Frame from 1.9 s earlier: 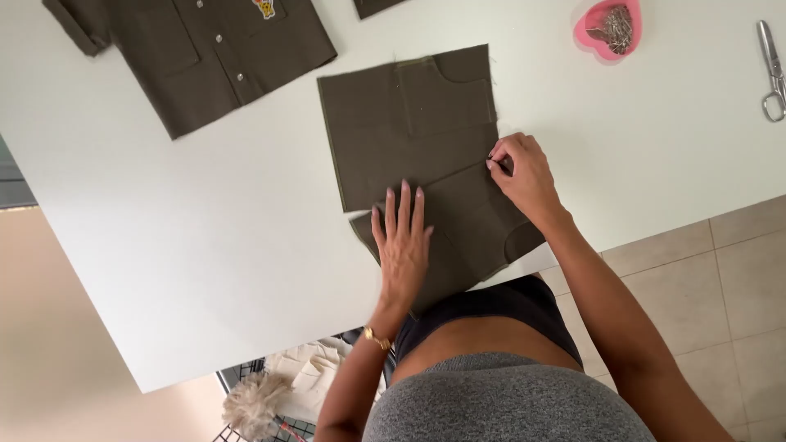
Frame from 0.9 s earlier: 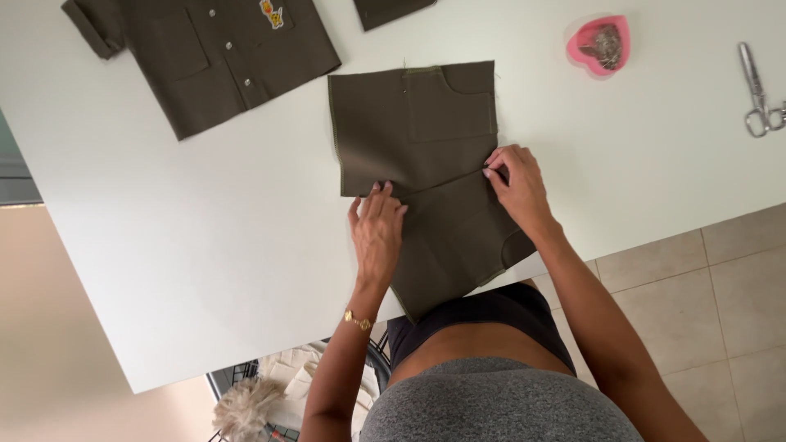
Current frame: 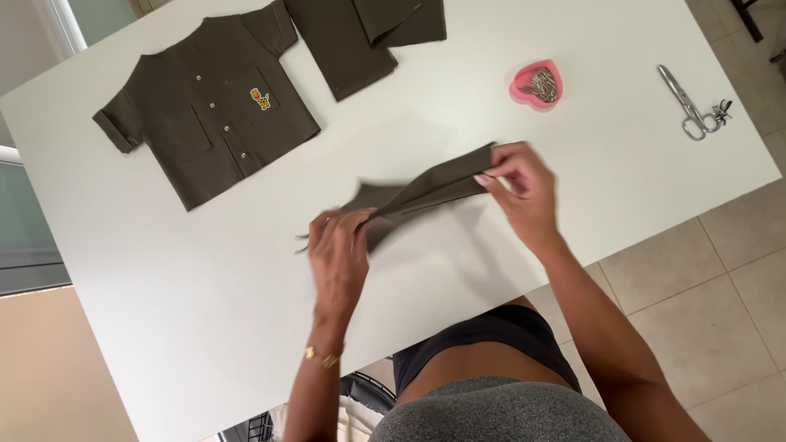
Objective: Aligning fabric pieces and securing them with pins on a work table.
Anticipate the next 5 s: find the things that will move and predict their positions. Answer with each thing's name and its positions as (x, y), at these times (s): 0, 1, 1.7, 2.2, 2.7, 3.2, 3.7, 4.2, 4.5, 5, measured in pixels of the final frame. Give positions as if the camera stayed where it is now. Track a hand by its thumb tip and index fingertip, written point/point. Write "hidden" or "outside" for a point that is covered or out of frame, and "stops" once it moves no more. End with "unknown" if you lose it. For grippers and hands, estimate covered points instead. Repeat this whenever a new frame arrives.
olive fabric shorts panel: (411, 199) (431, 250) (432, 247) (434, 251) (436, 251) (432, 252) (428, 249) (428, 250) (426, 251) (423, 246)
left hand: (366, 219)/(367, 214) (452, 244)/(447, 211) (459, 241)/(439, 207) (431, 208)/(419, 206) (430, 206)/(417, 210) (432, 213)/(414, 211) (424, 217)/(412, 209) (411, 218)/(418, 218) (405, 228)/(419, 217) (406, 241)/(416, 214)
right hand: (478, 175)/(491, 175) (463, 190)/(472, 193) (460, 182)/(468, 184) (457, 181)/(467, 184) (458, 184)/(467, 187) (464, 195)/(469, 194) (461, 202)/(467, 204) (457, 199)/(464, 197) (438, 206)/(443, 194) (423, 201)/(418, 197)

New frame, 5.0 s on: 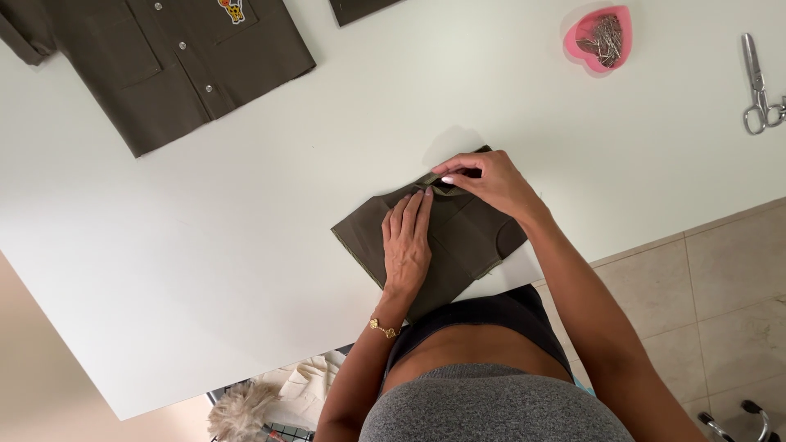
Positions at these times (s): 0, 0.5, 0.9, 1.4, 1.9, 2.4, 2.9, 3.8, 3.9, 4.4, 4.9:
left hand: (413, 220)/(429, 190) (416, 220)/(428, 195) (416, 219)/(428, 193) (412, 220)/(429, 186) (417, 205)/(439, 167) (414, 201)/(438, 167) (409, 216)/(418, 179) (421, 224)/(416, 189) (426, 224)/(416, 189) (447, 205)/(437, 176) (448, 210)/(436, 175)
right hand: (442, 180)/(435, 173) (448, 178)/(433, 166) (434, 208)/(431, 171) (448, 188)/(451, 146) (454, 186)/(462, 142) (451, 187)/(453, 152) (443, 177)/(450, 171) (443, 167)/(452, 164) (444, 165)/(453, 163) (440, 168)/(451, 162) (465, 156)/(472, 150)

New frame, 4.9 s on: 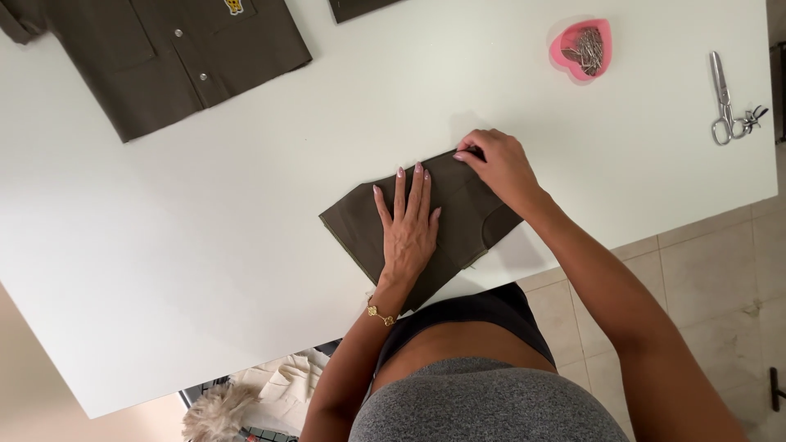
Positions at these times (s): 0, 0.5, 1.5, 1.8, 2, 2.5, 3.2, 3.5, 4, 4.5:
olive fabric shorts panel: (430, 221) (430, 219) (427, 219) (430, 224) (429, 226) (429, 228) (445, 205) (430, 190) (506, 233) (502, 258)
left hand: (438, 207)/(428, 172) (437, 206)/(428, 172) (435, 207)/(426, 173) (432, 182)/(425, 162) (456, 158)/(440, 150) (464, 166)/(457, 166) (394, 200)/(386, 196) (330, 216)/(303, 217) (383, 280)/(378, 268) (380, 282)/(392, 256)
right hand: (456, 155)/(463, 150) (462, 149)/(464, 147) (465, 141)/(473, 145) (463, 141)/(475, 144) (462, 141)/(475, 143) (471, 163)/(481, 156) (502, 143)/(509, 139) (524, 161)/(540, 161) (573, 223)/(598, 229) (604, 229)/(626, 237)

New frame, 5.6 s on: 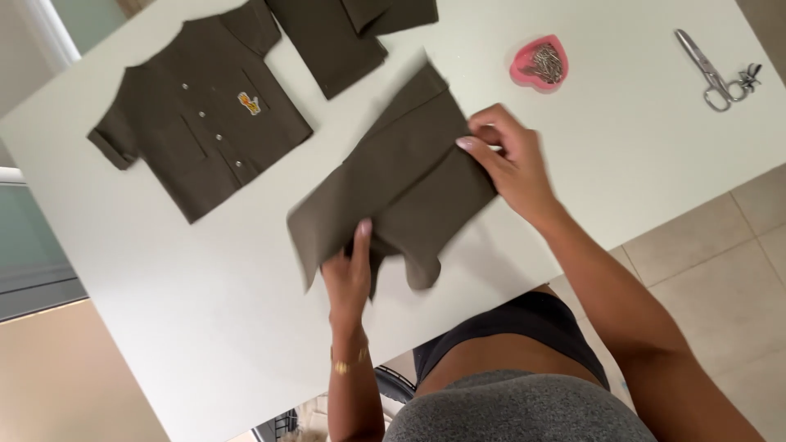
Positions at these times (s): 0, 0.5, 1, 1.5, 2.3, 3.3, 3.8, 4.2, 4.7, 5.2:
olive fabric shorts panel: (399, 184) (425, 222) (430, 196) (434, 195) (433, 194) (445, 203) (445, 225) stops
left hand: (366, 218)/(353, 210) (413, 249)/(413, 265) (486, 229)/(463, 193) (490, 221)/(460, 197) (486, 225)/(460, 196) (427, 250)/(420, 218) (441, 229)/(452, 213) (447, 229)/(452, 212) (450, 229)/(428, 200) (457, 251)/(429, 193)
right hand: (464, 135)/(475, 133) (480, 183)/(485, 183) (471, 160)/(475, 157) (464, 154)/(472, 153) (476, 182)/(462, 168) (442, 210)/(456, 161) (446, 238)/(438, 189) (445, 238)/(433, 180) (452, 186)/(433, 172) (474, 236)/(456, 229)

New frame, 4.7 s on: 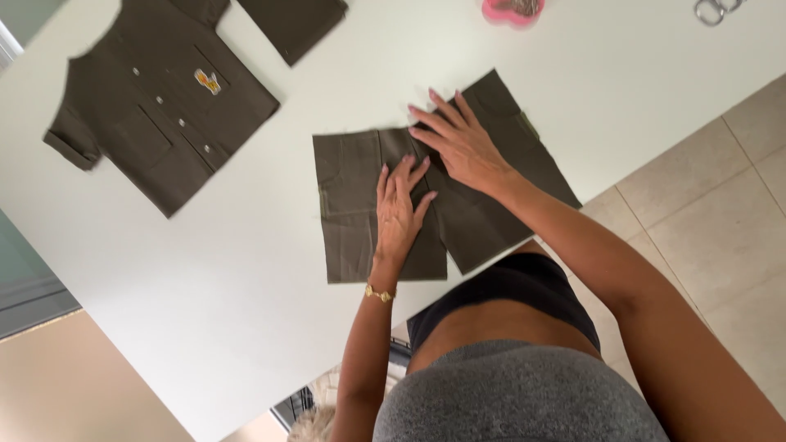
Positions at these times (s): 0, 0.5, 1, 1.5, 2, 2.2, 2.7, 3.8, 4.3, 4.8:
left hand: (436, 189)/(408, 161) (446, 212)/(410, 154) stops
right hand: (434, 145)/(412, 132) (462, 195)/(443, 189) (460, 199)/(440, 198) (462, 190)/(446, 193) (453, 164)/(437, 165) (452, 159)/(428, 151) (449, 203)/(428, 193) (448, 197)/(441, 196) (447, 176)/(439, 178) (452, 191)/(445, 193)

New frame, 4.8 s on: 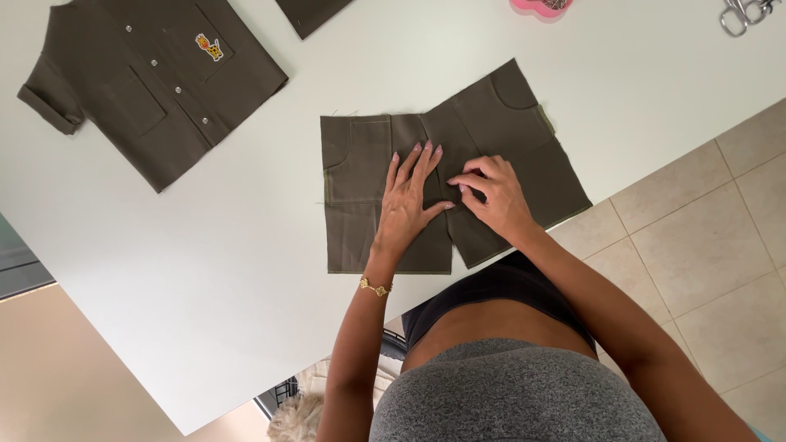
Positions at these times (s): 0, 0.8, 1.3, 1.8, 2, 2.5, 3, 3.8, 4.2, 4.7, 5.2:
left hand: (452, 204)/(431, 144) (440, 179)/(437, 137) (397, 130)/(397, 92) (433, 152)/(419, 126) (449, 133)/(432, 112) (459, 121)/(448, 112) (419, 156)/(417, 147) (434, 198)/(428, 168) (433, 202)/(425, 170) (430, 199)/(436, 170) (431, 190)/(439, 169)
right hand: (463, 184)/(455, 185) (456, 192)/(440, 186) (462, 191)/(438, 185) (461, 190)/(441, 186) (474, 194)/(441, 188) (476, 194)/(443, 187) (464, 195)/(438, 181) (455, 170)/(462, 167) (436, 153)/(434, 146) (439, 123)/(443, 121) (460, 123)/(463, 116)

